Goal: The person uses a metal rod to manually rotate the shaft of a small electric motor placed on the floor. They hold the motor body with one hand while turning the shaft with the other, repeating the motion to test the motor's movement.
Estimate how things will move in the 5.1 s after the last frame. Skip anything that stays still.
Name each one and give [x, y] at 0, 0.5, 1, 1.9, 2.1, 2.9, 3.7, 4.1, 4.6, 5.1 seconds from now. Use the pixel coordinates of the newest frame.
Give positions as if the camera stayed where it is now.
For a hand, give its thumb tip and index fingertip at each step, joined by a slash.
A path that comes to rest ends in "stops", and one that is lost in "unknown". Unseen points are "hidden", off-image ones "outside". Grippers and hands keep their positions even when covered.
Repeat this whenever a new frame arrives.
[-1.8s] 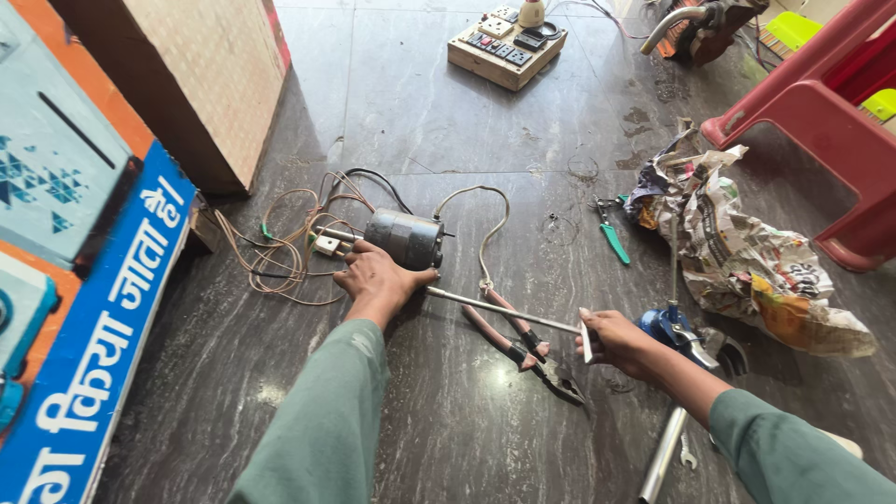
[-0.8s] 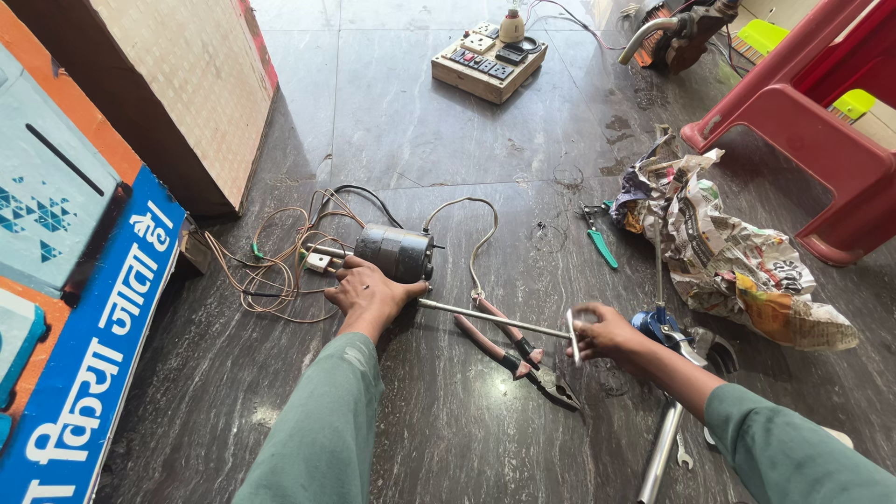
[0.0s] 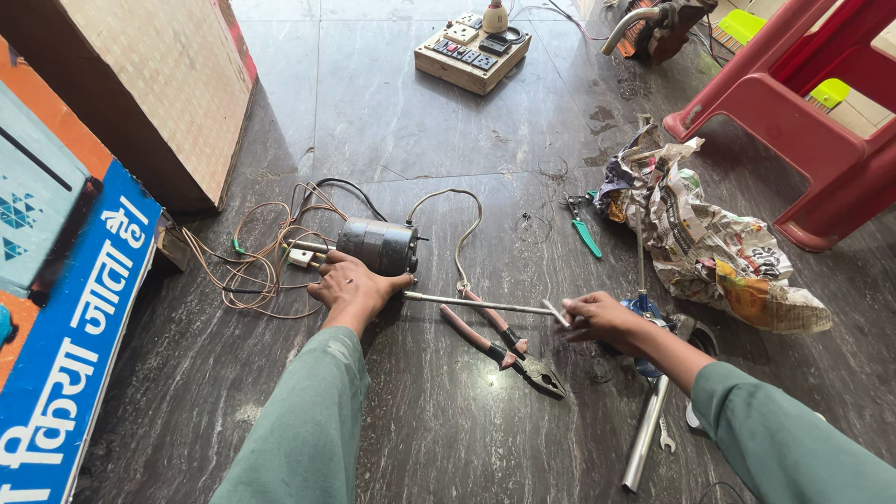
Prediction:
black electric motor: [377, 248] [379, 248] [380, 248] [384, 263] [383, 261] [389, 250] [384, 260] [385, 262] [390, 260] [391, 255]
metal T-handle socket wrench: [483, 304] [489, 305] [490, 304] [489, 311] [488, 306] [492, 317] [488, 317] [491, 313] [501, 291] [501, 285]
left hand: [411, 282]/[327, 261] [413, 282]/[328, 261] [413, 284]/[332, 262] [362, 247]/[337, 240] [372, 251]/[338, 235] [417, 285]/[332, 235] [391, 268]/[337, 226] [366, 255]/[346, 227] [375, 252]/[354, 237] [375, 251]/[351, 241]
right hand: [555, 299]/[553, 319] [556, 321]/[547, 311] [558, 325]/[551, 312] [564, 327]/[565, 295] [572, 336]/[553, 301] [538, 347]/[543, 319] [541, 323]/[546, 345] [558, 320]/[560, 327] [581, 301]/[569, 261] [561, 294]/[563, 244]

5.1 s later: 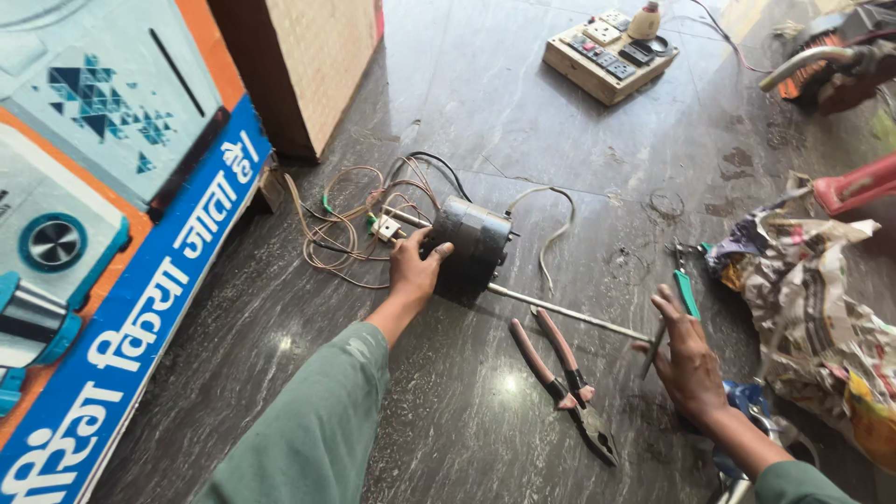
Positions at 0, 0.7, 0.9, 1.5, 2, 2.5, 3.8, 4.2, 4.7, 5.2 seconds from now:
black electric motor: [468, 249] [465, 242] [465, 242] [464, 245] [467, 234] [468, 236] [443, 262] [444, 263] [452, 265] [444, 263]
metal T-handle socket wrench: [573, 314] [569, 323] [567, 321] [553, 333] [543, 338] [536, 341] [489, 371] [492, 362] [495, 367] [559, 359]
pink-handled pliers: [573, 398] [573, 398] [573, 398] [568, 402] [566, 398] [564, 396] [564, 396] [564, 396] [564, 396] [567, 415]
left hand: [453, 242]/[432, 224] [448, 231]/[430, 225] [447, 231]/[427, 223] [443, 235]/[423, 222] [492, 271]/[419, 202] [479, 283]/[420, 207] [456, 285]/[436, 205] [465, 277]/[439, 204] [475, 268]/[441, 205] [462, 275]/[432, 204]
right hand: [636, 344]/[658, 293] [609, 335]/[649, 350] [608, 330]/[643, 350] [586, 393]/[593, 392] [577, 371]/[581, 380] [586, 364]/[596, 390] [533, 425]/[526, 407] [541, 405]/[525, 415] [544, 413]/[529, 411] [604, 413]/[586, 410]

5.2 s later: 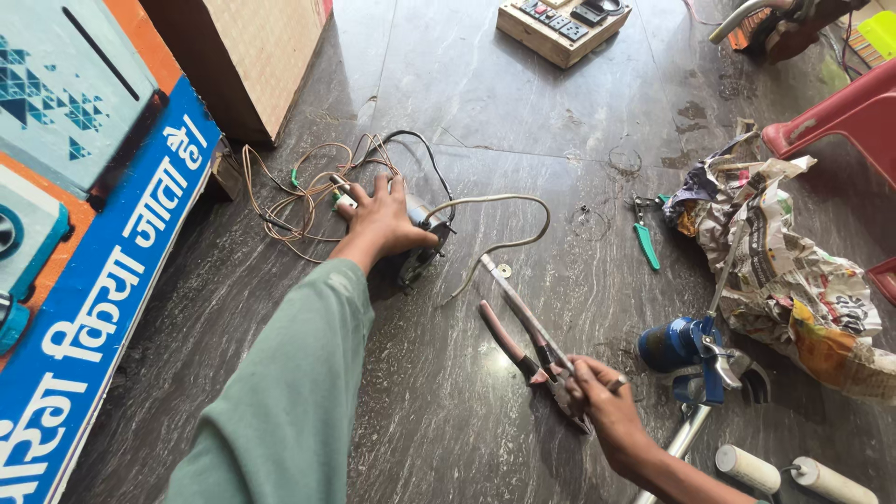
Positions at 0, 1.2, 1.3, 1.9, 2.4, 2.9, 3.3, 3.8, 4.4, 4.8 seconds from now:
black electric motor: [413, 238] [403, 239] [403, 238] [404, 235] [402, 235] [400, 236] [402, 235] [399, 223] stops
metal T-handle socket wrench: [532, 321] [521, 289] [523, 289] [519, 288] [511, 284] [509, 284] [512, 286] [542, 291] [524, 293] [524, 348]
left hand: [431, 247]/[395, 180] [426, 259]/[391, 182] [428, 258]/[391, 181] [428, 258]/[391, 181] [426, 259]/[389, 181] [426, 260]/[390, 182] [430, 256]/[388, 174] [473, 219]/[500, 239] [466, 208]/[488, 222] [423, 160]/[453, 179]
right hand: [578, 366]/[561, 366] [577, 322]/[557, 327] [579, 323]/[559, 328] [582, 325]/[563, 329] [565, 318]/[550, 319] [558, 332]/[556, 319] [572, 327]/[550, 324] [594, 336]/[570, 332] [553, 334]/[534, 331] [576, 404]/[554, 401]

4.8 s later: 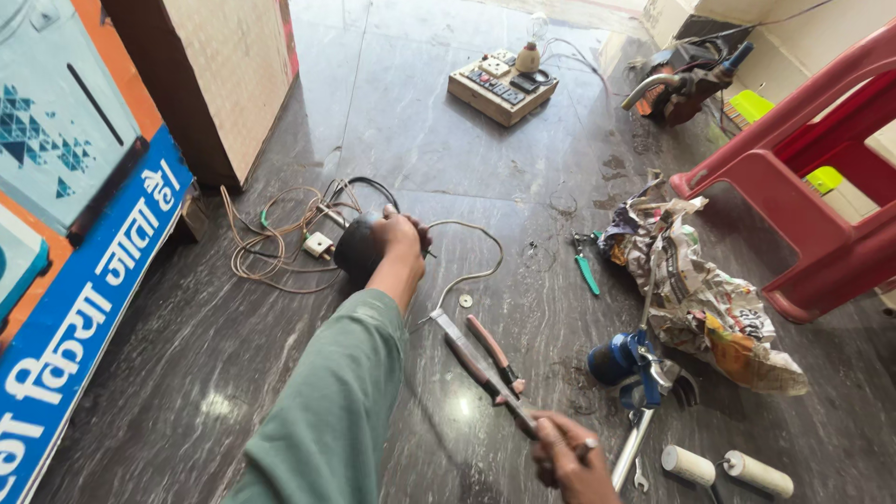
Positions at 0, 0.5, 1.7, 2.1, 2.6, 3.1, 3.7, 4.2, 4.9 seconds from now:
metal T-handle socket wrench: [487, 374] [501, 297] [496, 282] [488, 275] [478, 260] [476, 240] [476, 250] stops
left hand: [386, 204]/[414, 220] [423, 224]/[447, 239] [437, 216]/[463, 227] [435, 204]/[454, 216] [425, 193]/[441, 205] [429, 173]/[438, 181] [420, 187]/[437, 198] [420, 191]/[434, 202] [418, 195]/[434, 202]
right hand: [538, 423]/[518, 423] [546, 342]/[524, 343] [537, 329]/[517, 327] [528, 317]/[506, 319] [523, 304]/[503, 305] [524, 289]/[502, 291] [529, 287]/[508, 295] [525, 292]/[506, 297] [524, 296]/[505, 302]

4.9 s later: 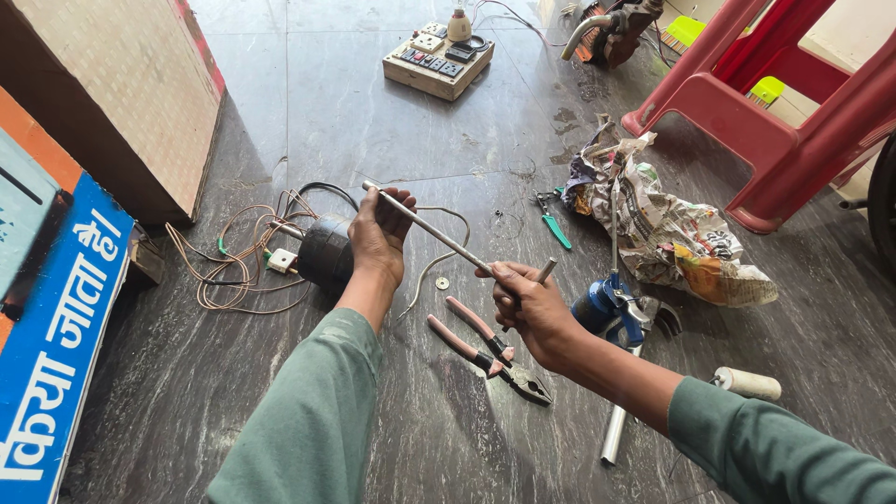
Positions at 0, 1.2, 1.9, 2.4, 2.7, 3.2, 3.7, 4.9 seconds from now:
metal T-handle socket wrench: [438, 234] [462, 278] [455, 283] [465, 282] [465, 286] [478, 265] [444, 247] [465, 261]
left hand: [372, 189]/[391, 193] [411, 251]/[428, 256] [408, 259]/[422, 265] [413, 257]/[430, 260] [410, 263]/[427, 268] [426, 265]/[403, 241] [421, 241]/[398, 208] [429, 265]/[422, 256]
right hand: [495, 266]/[478, 277] [519, 299]/[506, 312] [509, 299]/[497, 312] [521, 299]/[508, 310] [517, 298]/[504, 309] [517, 282]/[507, 294] [474, 262]/[473, 278] [515, 266]/[515, 281]

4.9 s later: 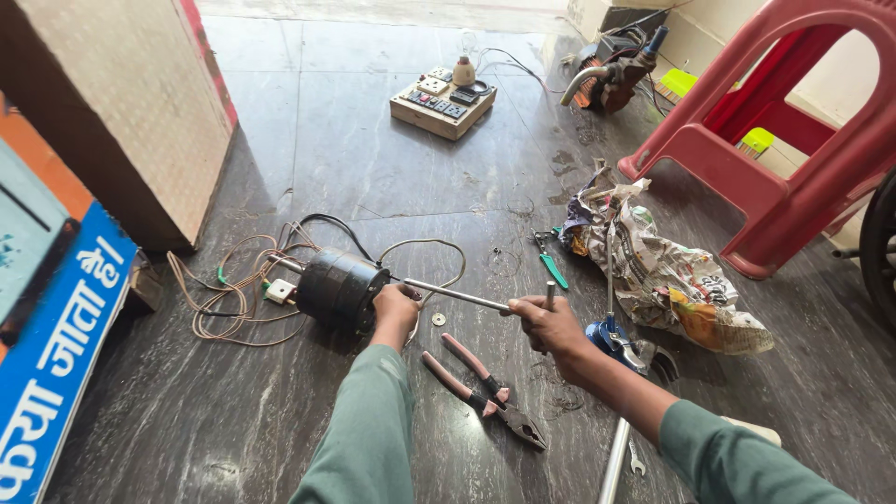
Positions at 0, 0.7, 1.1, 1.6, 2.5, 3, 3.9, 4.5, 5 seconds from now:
metal T-handle socket wrench: [462, 297] [459, 297] [465, 309] [463, 304] [459, 300] [458, 301] [467, 316] [465, 314] [453, 308]
left hand: [426, 300]/[419, 290] [398, 283]/[402, 270] [400, 290]/[410, 277] [395, 283]/[410, 270] [400, 286]/[411, 273] [403, 289]/[387, 267] [412, 287]/[408, 292] [412, 287]/[412, 288] [407, 297]/[413, 289]
right hand: [512, 304]/[511, 319] [516, 308]/[509, 322] [518, 314]/[512, 327] [522, 312]/[520, 328] [512, 313]/[506, 322] [514, 314]/[506, 325] [518, 328]/[510, 341] [517, 331]/[507, 342] [503, 320]/[506, 332]

